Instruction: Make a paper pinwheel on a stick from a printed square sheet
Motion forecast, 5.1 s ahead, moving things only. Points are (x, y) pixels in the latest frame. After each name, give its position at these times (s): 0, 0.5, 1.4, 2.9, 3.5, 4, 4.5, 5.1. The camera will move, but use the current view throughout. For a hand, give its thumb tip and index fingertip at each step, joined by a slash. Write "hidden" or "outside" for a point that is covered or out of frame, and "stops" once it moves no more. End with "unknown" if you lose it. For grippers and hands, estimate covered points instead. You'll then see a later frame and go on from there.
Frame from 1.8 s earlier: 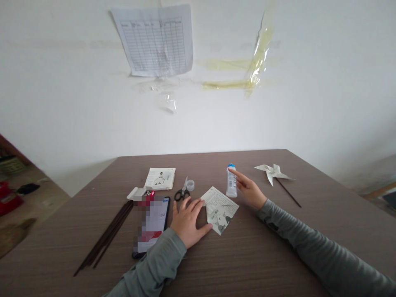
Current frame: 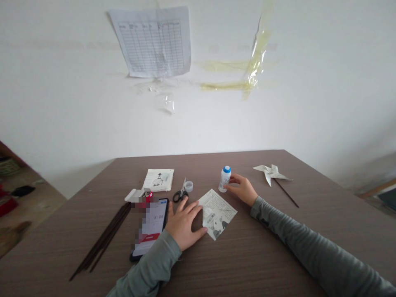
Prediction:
white glue bottle with blue top: (225, 179) (200, 175) (197, 176) stops
printed square paper sheet: (217, 213) (212, 211) (211, 211) (209, 207) stops
left hand: (203, 229)/(202, 207) (197, 228)/(198, 208) (196, 226)/(197, 207) (199, 222)/(202, 205) (201, 223)/(203, 205) (200, 223)/(203, 206) (203, 223)/(205, 205) (205, 223)/(210, 207)
right hand: (221, 186)/(222, 180) (195, 183)/(197, 177) (203, 192)/(202, 179) (220, 215)/(209, 216) (214, 209)/(208, 210) stops

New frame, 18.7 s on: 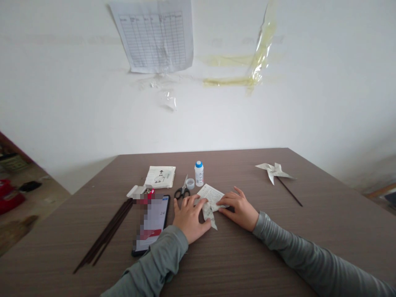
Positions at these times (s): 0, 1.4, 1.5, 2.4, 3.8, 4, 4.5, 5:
left hand: (206, 221)/(207, 203) (207, 222)/(212, 204) (207, 222)/(212, 205) (206, 221)/(212, 204) (197, 216)/(208, 197) (198, 213)/(206, 196) (202, 212)/(207, 198) (207, 213)/(210, 199)

